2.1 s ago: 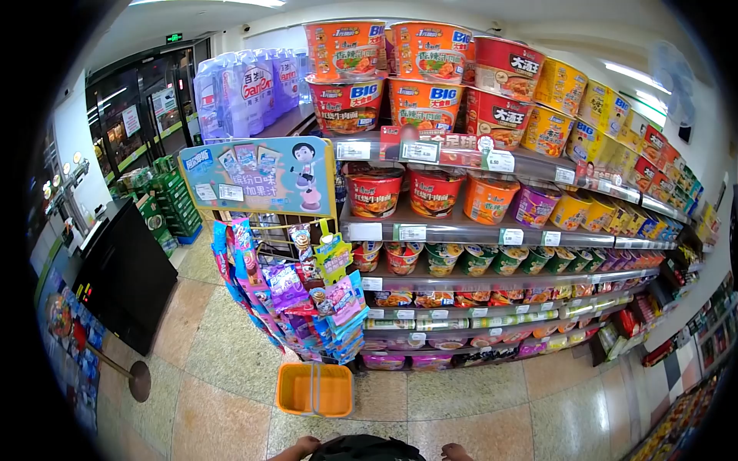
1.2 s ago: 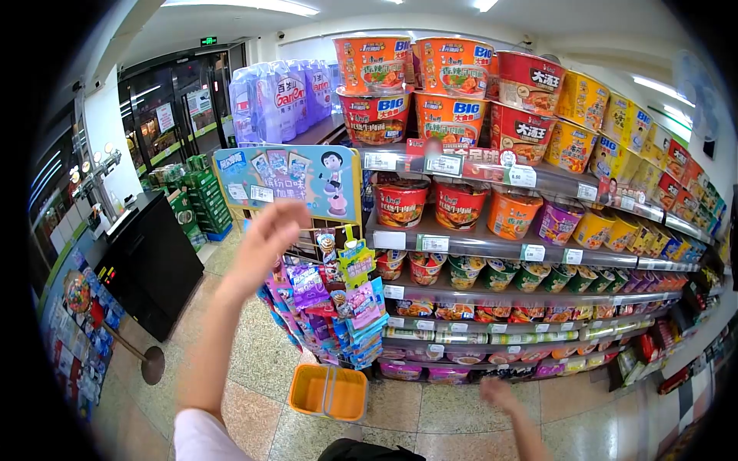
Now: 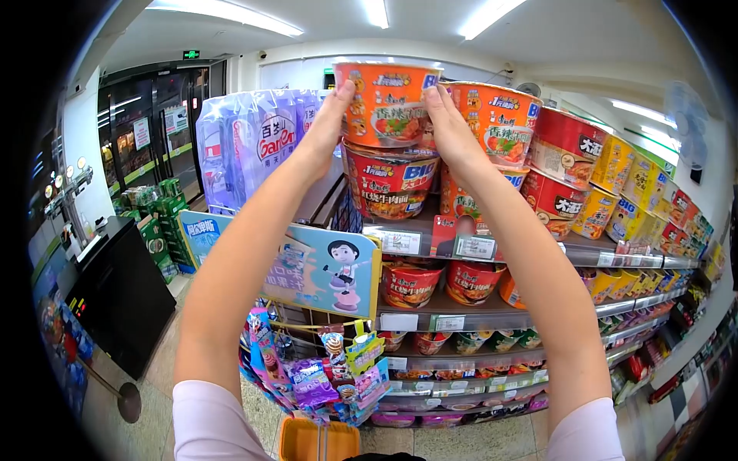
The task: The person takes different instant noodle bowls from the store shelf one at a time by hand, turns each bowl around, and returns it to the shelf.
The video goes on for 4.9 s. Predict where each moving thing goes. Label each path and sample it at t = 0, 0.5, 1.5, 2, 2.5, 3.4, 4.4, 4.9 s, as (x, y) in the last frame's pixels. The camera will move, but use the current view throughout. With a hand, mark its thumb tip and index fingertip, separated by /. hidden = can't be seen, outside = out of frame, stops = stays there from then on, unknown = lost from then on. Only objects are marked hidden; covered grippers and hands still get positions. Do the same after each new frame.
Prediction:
orange BIG noodle bowl: (386, 106) (419, 223) (477, 349) (496, 389) (500, 402) (477, 395) (478, 412) (481, 409)
left hand: (347, 81)/(355, 89) (294, 194)/(367, 172) (419, 344)/(453, 329) (448, 389)/(455, 362) (447, 390)/(481, 371) (426, 395)/(457, 378) (410, 400)/(464, 384) (422, 404)/(459, 385)
right hand: (433, 84)/(436, 84) (530, 221)/(506, 163) (551, 351)/(530, 325) (564, 396)/(549, 351) (565, 385)/(533, 368) (553, 392)/(539, 359) (552, 401)/(533, 367) (552, 401)/(538, 366)

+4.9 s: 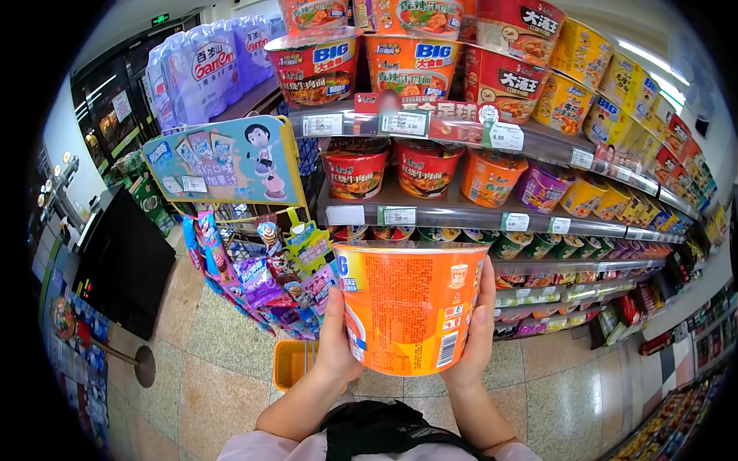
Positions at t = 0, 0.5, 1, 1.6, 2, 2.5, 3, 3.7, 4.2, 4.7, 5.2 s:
orange BIG noodle bowl: (409, 308) (403, 301) (412, 304) (399, 310) (407, 274) (405, 290) (441, 296) (419, 344) (425, 353) (421, 355) (422, 361)
left hand: (326, 287)/(377, 272) (329, 284)/(382, 270) (356, 293)/(393, 288) (348, 304)/(391, 294) (360, 297)/(413, 289) (363, 303)/(421, 298) (363, 341)/(370, 303) (392, 331)/(436, 331) (413, 339)/(454, 341) (407, 341)/(442, 338) (408, 343)/(443, 341)
right hand: (486, 305)/(477, 259) (494, 316)/(480, 258) (497, 344)/(499, 266) (479, 385)/(508, 288) (495, 301)/(464, 245) (477, 266)/(438, 249) (544, 297)/(477, 255) (370, 314)/(395, 320) (363, 337)/(389, 340) (357, 332)/(371, 340) (357, 339)/(370, 346)

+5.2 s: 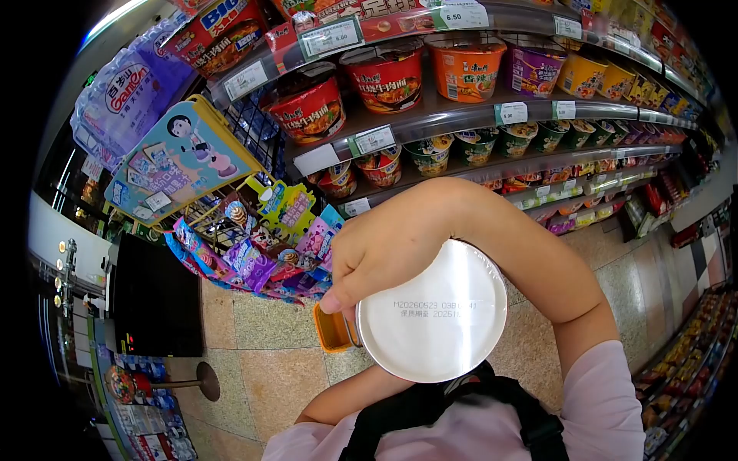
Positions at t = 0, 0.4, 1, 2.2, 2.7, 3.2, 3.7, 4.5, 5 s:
orange BIG noodle bowl: (431, 309) (433, 313) (407, 248) (169, 146) (176, 135) (298, 139) (315, 193) (454, 109) (412, 74)
left hand: (416, 285)/(457, 273) (419, 287)/(457, 274) (340, 255)/(354, 238) (210, 270)/(195, 127) (290, 278)/(132, 135) (304, 211)/(228, 100) (276, 275)/(243, 136) (167, 56)/(123, 48) (197, 27)/(178, 32)
right hand: (330, 312)/(362, 308) (331, 319)/(364, 312) (492, 224)/(459, 182) (276, 131)/(330, 29) (346, 232)/(385, 46) (420, 99)/(402, 79) (481, 125)/(412, 69) (613, 197)/(561, 49) (594, 166)/(567, 33)

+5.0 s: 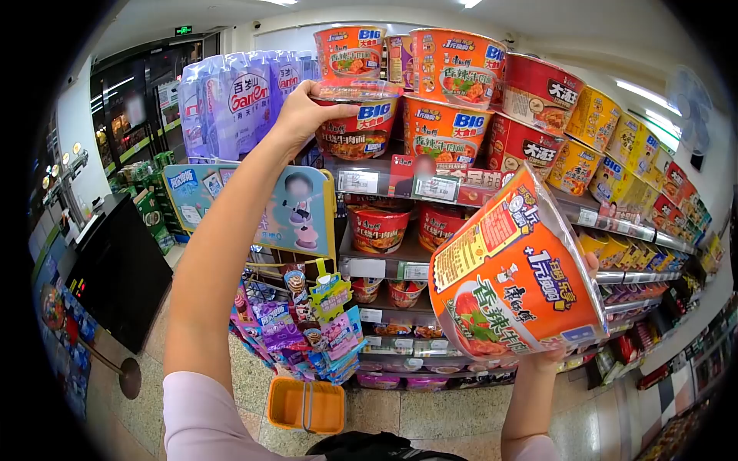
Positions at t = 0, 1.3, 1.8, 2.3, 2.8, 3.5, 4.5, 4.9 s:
orange BIG noodle bowl: (517, 274) (346, 106) (353, 117) (352, 124) (347, 128) (356, 122) stops
red BIG noodle bowl: (355, 122) (137, 115) (159, 131) (169, 134) (183, 145) (376, 278) (436, 363) (436, 363)
left hand: (359, 113)/(332, 95) (90, 177)/(66, 166) (97, 211)/(90, 177) (99, 221)/(91, 174) (117, 237)/(105, 191) (324, 345)/(280, 259) (387, 328)/(397, 307) (385, 329)/(397, 307)
right hand: (577, 331)/(587, 254) (326, 120)/(385, 76) (335, 122)/(396, 81) (301, 104)/(316, 84) (325, 98)/(320, 94) (457, 315)/(444, 256) (492, 329)/(460, 330) (490, 330)/(458, 330)

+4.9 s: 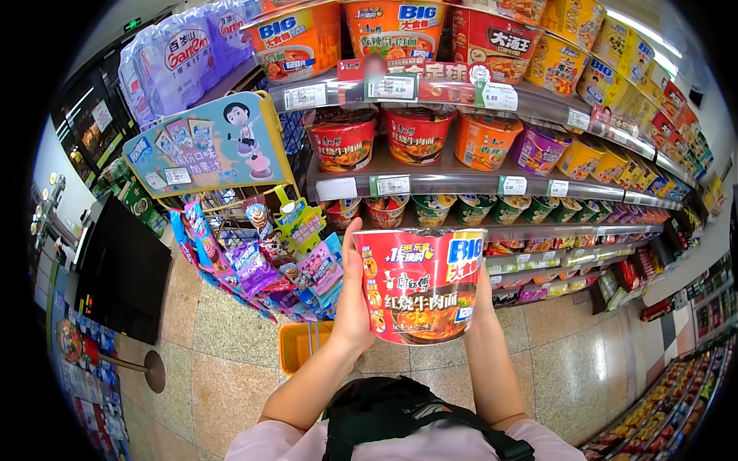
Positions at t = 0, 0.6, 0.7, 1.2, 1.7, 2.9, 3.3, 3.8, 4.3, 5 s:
red BIG noodle bowl: (419, 286) (415, 287) (409, 280) (420, 284) (414, 288) (408, 294) (412, 292) (402, 300) (407, 281) (415, 266)
left hand: (345, 248)/(361, 223) (379, 292)/(363, 244) (349, 287)/(372, 256) (339, 275)/(375, 257) (342, 281)/(378, 262) (321, 280)/(369, 261) (331, 272)/(373, 260) (312, 276)/(364, 261) (320, 266)/(376, 250) (329, 262)/(356, 239)
right hand: (475, 243)/(439, 245) (493, 251)/(474, 225) (499, 251)/(477, 220) (490, 251)/(466, 230) (489, 251)/(465, 226) (504, 260)/(478, 222) (490, 266)/(480, 227) (492, 278)/(473, 233) (500, 273)/(489, 223) (488, 245)/(462, 217)

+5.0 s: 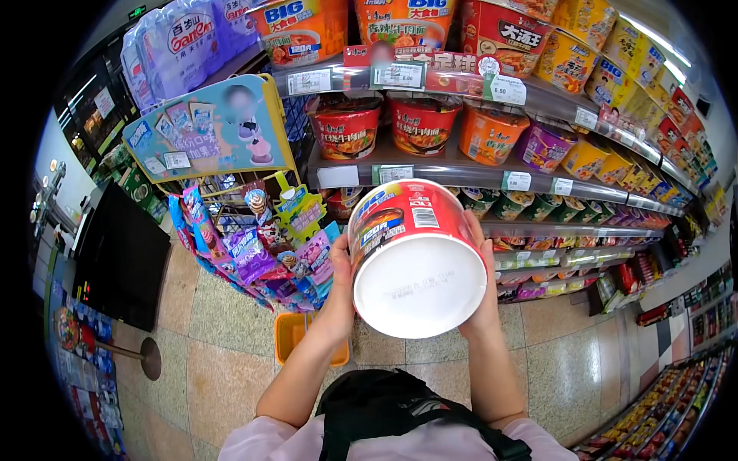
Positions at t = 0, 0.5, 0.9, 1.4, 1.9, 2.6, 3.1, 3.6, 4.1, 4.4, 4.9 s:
red BIG noodle bowl: (416, 258) (406, 272) (407, 251) outside outside outside outside stops
dark red and beige noodle bowl: (525, 6) (525, 6) (525, 6) (525, 6) (525, 6) (525, 6) (525, 6) (525, 6) outside outside outside
left hand: (328, 250)/(357, 228) (343, 253)/(356, 244) (337, 268)/(343, 218) unknown
right hand: (492, 239)/(466, 210) (463, 264)/(436, 252) (472, 252)/(461, 225) outside unknown

